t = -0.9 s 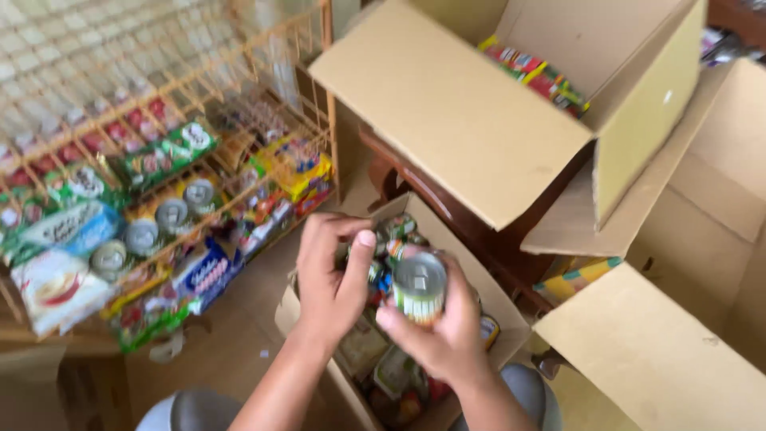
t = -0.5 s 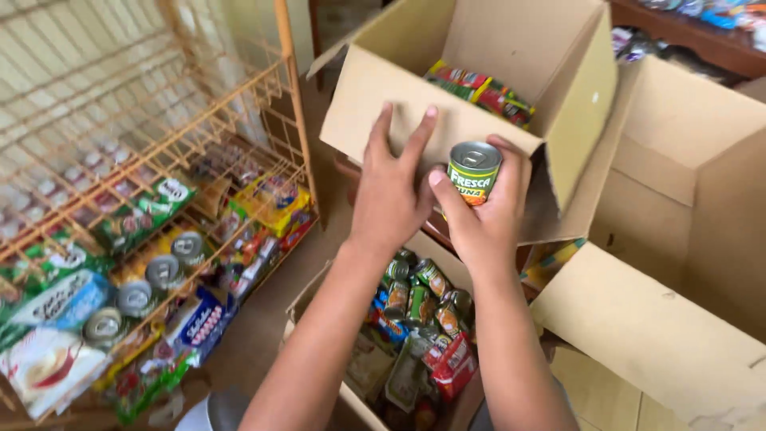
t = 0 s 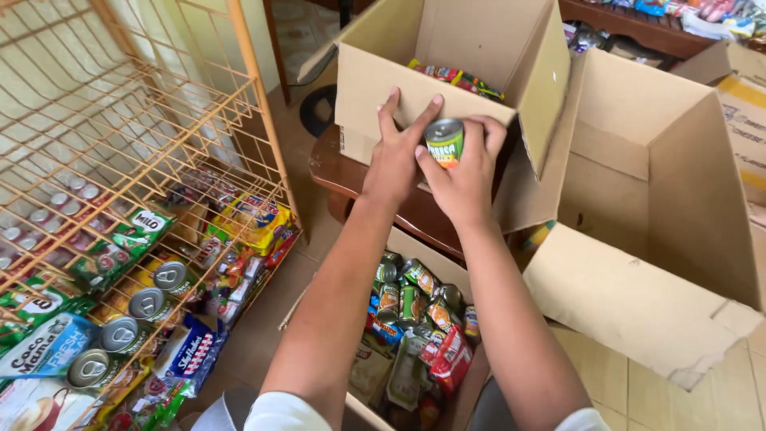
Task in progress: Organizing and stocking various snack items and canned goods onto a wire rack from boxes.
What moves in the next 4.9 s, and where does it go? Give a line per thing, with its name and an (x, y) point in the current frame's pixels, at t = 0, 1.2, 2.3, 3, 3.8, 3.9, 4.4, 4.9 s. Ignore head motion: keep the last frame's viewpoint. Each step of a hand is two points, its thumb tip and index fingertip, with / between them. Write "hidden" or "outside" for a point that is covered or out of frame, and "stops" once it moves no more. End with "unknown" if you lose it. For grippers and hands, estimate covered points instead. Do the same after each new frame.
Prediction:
green Fresca tuna can: (444, 142) (574, 238) (238, 230) (211, 237) stops
cardboard box marked 200 x 40g: (445, 78) (414, 120) stops
empty cardboard box with yellow tape: (640, 204) (649, 177) (477, 221) stops
left hand: (420, 156)/(440, 101) (532, 240)/(553, 199) (207, 266)/(194, 248) (193, 276)/(171, 253) (194, 272)/(164, 251) (194, 272)/(163, 250) (192, 278)/(162, 254) (194, 279)/(155, 250)
right hand: (420, 147)/(453, 121) (553, 244)/(591, 226) (222, 247)/(223, 220) (201, 258)/(202, 230) (199, 255)/(199, 231) (197, 256)/(197, 231) (204, 255)/(192, 225) (205, 260)/(196, 219)

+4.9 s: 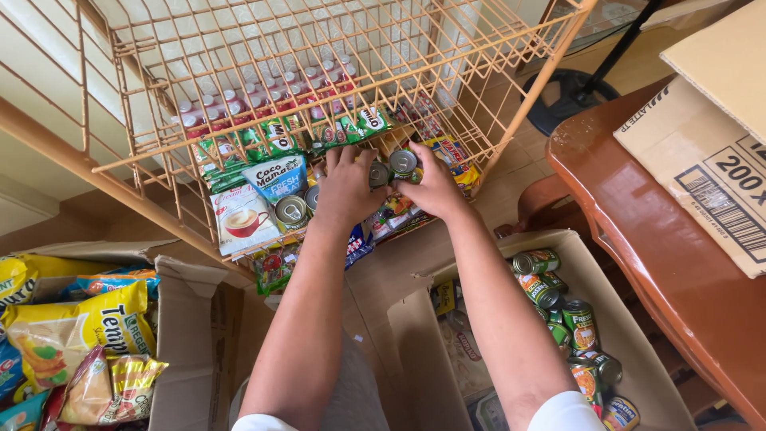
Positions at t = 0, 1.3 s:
green Fresca tuna can: (405, 165) (389, 167)
left hand: (387, 197)/(373, 154) (487, 307)/(496, 269)
right hand: (397, 184)/(409, 144) (506, 274)/(507, 274)

